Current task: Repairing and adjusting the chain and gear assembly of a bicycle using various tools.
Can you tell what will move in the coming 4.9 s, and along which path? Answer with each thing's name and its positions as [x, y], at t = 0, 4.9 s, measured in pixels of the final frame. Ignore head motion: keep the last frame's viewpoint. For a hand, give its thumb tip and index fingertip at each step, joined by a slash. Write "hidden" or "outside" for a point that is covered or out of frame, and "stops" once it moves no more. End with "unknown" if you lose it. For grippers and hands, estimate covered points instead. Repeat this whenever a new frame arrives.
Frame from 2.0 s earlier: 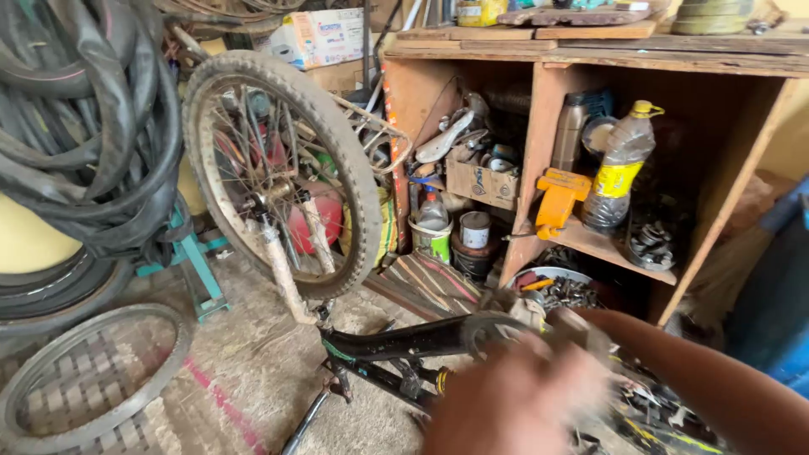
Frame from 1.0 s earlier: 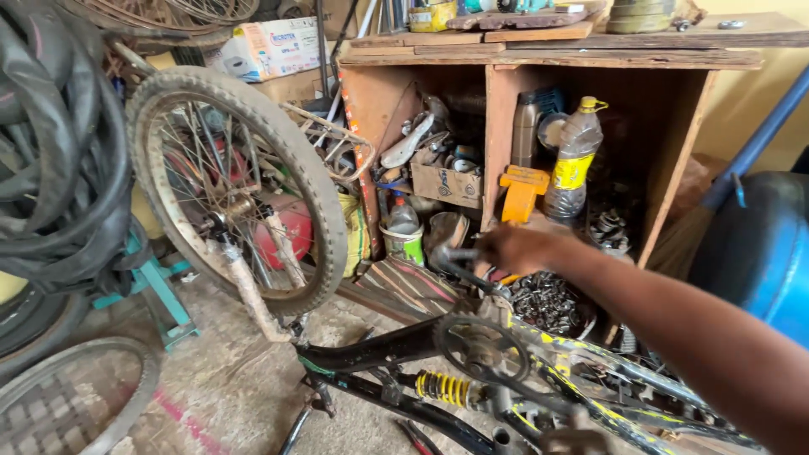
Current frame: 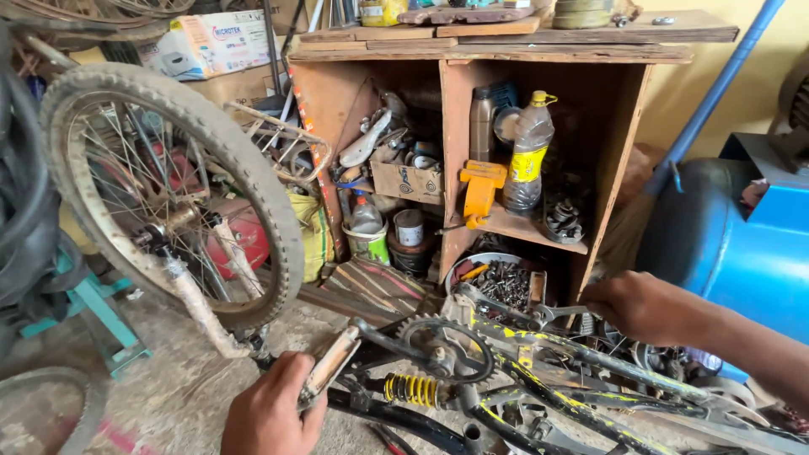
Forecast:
small open-end wrench: [568, 311] [440, 245]
right hand: [583, 311]/[574, 302] [450, 245]/[449, 258]

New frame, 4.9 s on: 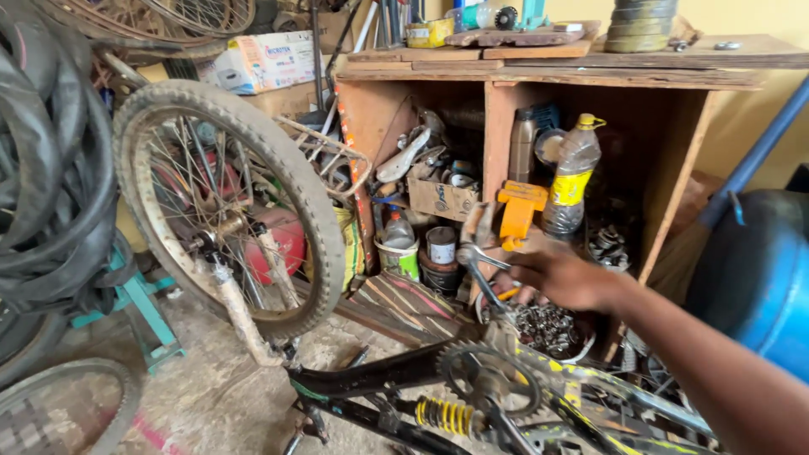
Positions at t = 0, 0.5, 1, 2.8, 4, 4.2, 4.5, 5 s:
bicycle crankset with chainring and pedals: [489, 377] [500, 369] [521, 388] [521, 388] [547, 421] [547, 414] [556, 419] [566, 421]
small open-end wrench: [498, 263] [494, 249] [515, 266] hidden [548, 293] [557, 295] stops
steel claw hammer: hidden hidden hidden outside [730, 212] [615, 312] [795, 214] [643, 311]
right hand: [510, 264]/[506, 277] [496, 257]/[487, 270] [530, 211]/[514, 236] outside [682, 268]/[713, 222] [614, 313]/[630, 271] [709, 243]/[752, 205] [660, 298]/[664, 256]

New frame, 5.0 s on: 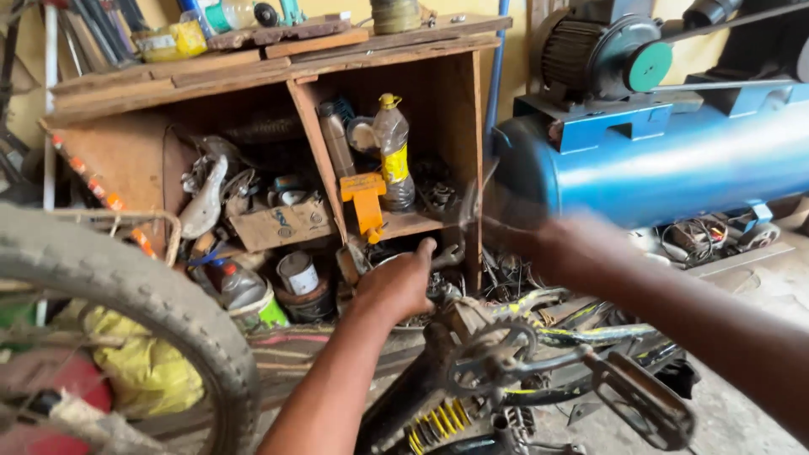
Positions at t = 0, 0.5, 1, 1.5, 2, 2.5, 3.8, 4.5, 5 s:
bicycle crankset with chainring and pedals: [490, 354] [486, 345] [486, 345] [486, 345] [486, 345] [476, 338] [502, 332] stops
small open-end wrench: [439, 260] [412, 241] [387, 205] hidden hidden hidden outside stops
steel claw hammer: [506, 234] [584, 273] [587, 290] [602, 287] [605, 281] [622, 297] [628, 294] [649, 306] outside
left hand: [427, 312]/[425, 245] [433, 258]/[429, 263] [413, 210]/[414, 212] outside [589, 419]/[584, 419] [549, 376]/[546, 375] [450, 373]/[427, 360] [460, 376]/[434, 330] outside/[470, 454]
right hand: [513, 218]/[497, 187] [563, 282]/[574, 290] [559, 302]/[570, 306] [563, 292]/[577, 307] [569, 287]/[580, 309] [572, 282]/[576, 306] [581, 271]/[577, 285] [623, 300]/[620, 296] outside

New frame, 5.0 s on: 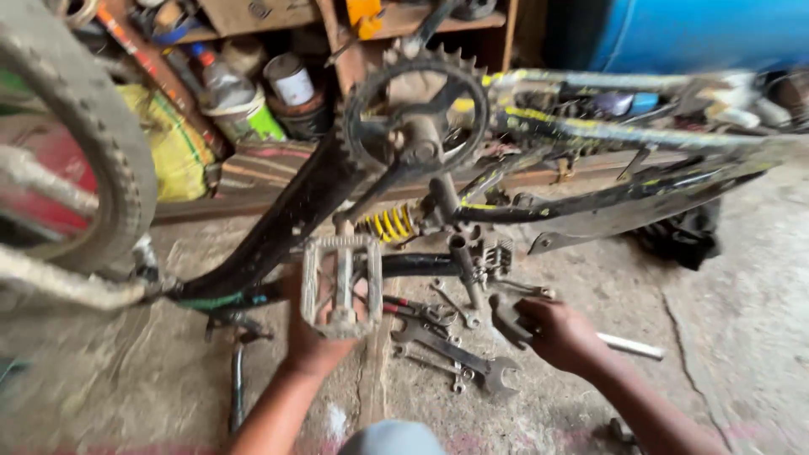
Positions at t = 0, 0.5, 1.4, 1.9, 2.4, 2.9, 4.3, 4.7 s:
steel claw hammer: [569, 332] [567, 339] [548, 330] [548, 330] [548, 330] [548, 330] hidden hidden
small metal cotter pin: hidden hidden hidden hidden [460, 258] [456, 259] hidden [499, 42]
left hand: [369, 292]/[352, 268] [410, 322]/[416, 298] [430, 318]/[438, 309] [429, 313]/[432, 311] [439, 273]/[447, 268] [443, 269]/[447, 250] unknown
right hand: [517, 316]/[519, 316] [525, 331]/[517, 318] [462, 334]/[443, 314] [457, 337]/[447, 327] [473, 268]/[460, 262] [472, 267]/[457, 253] [430, 245]/[428, 250] [525, 32]/[500, 51]

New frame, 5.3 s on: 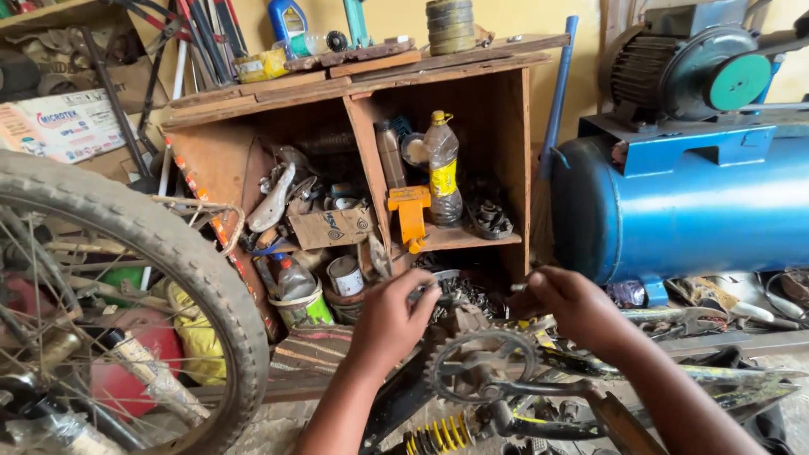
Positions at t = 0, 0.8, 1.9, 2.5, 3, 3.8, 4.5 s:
small metal cotter pin: [520, 287] [538, 284] [538, 283] [539, 282] stops
left hand: [437, 285]/[432, 275] [453, 300]/[455, 288] [456, 295]/[457, 287] [453, 295]/[458, 286] [450, 294]/[451, 289] [453, 296]/[450, 291] [432, 284]/[437, 280]
right hand: [533, 277]/[521, 293] [551, 278]/[538, 291] [550, 277]/[538, 288] [553, 277]/[541, 287] stops

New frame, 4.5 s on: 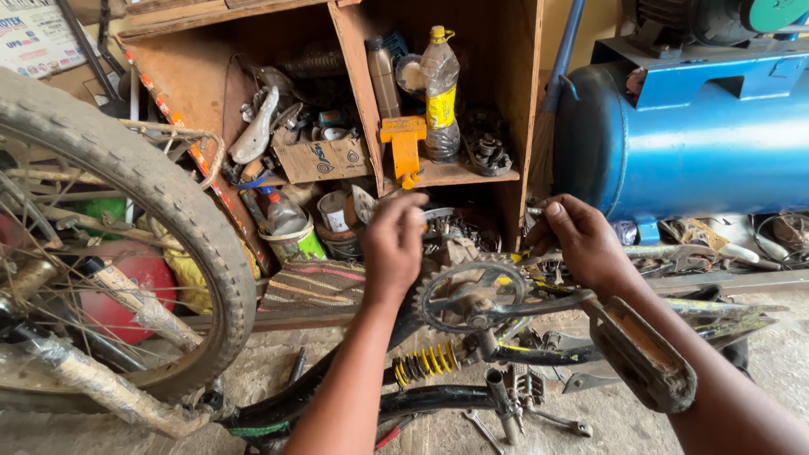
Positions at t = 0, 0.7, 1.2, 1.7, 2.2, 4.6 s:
bicycle crankset with chainring and pedals: [470, 297] [473, 295] [472, 280] [475, 291] [484, 268] [471, 290]
steel claw hammer: hidden outside [681, 371] outside [496, 160] hidden
left hand: [420, 215]/[425, 210] [411, 225]/[403, 238] [409, 218]/[408, 227] [413, 201]/[408, 210] [405, 204]/[405, 220] [433, 185]/[447, 199]
right hand: [549, 206]/[537, 217] outside unknown

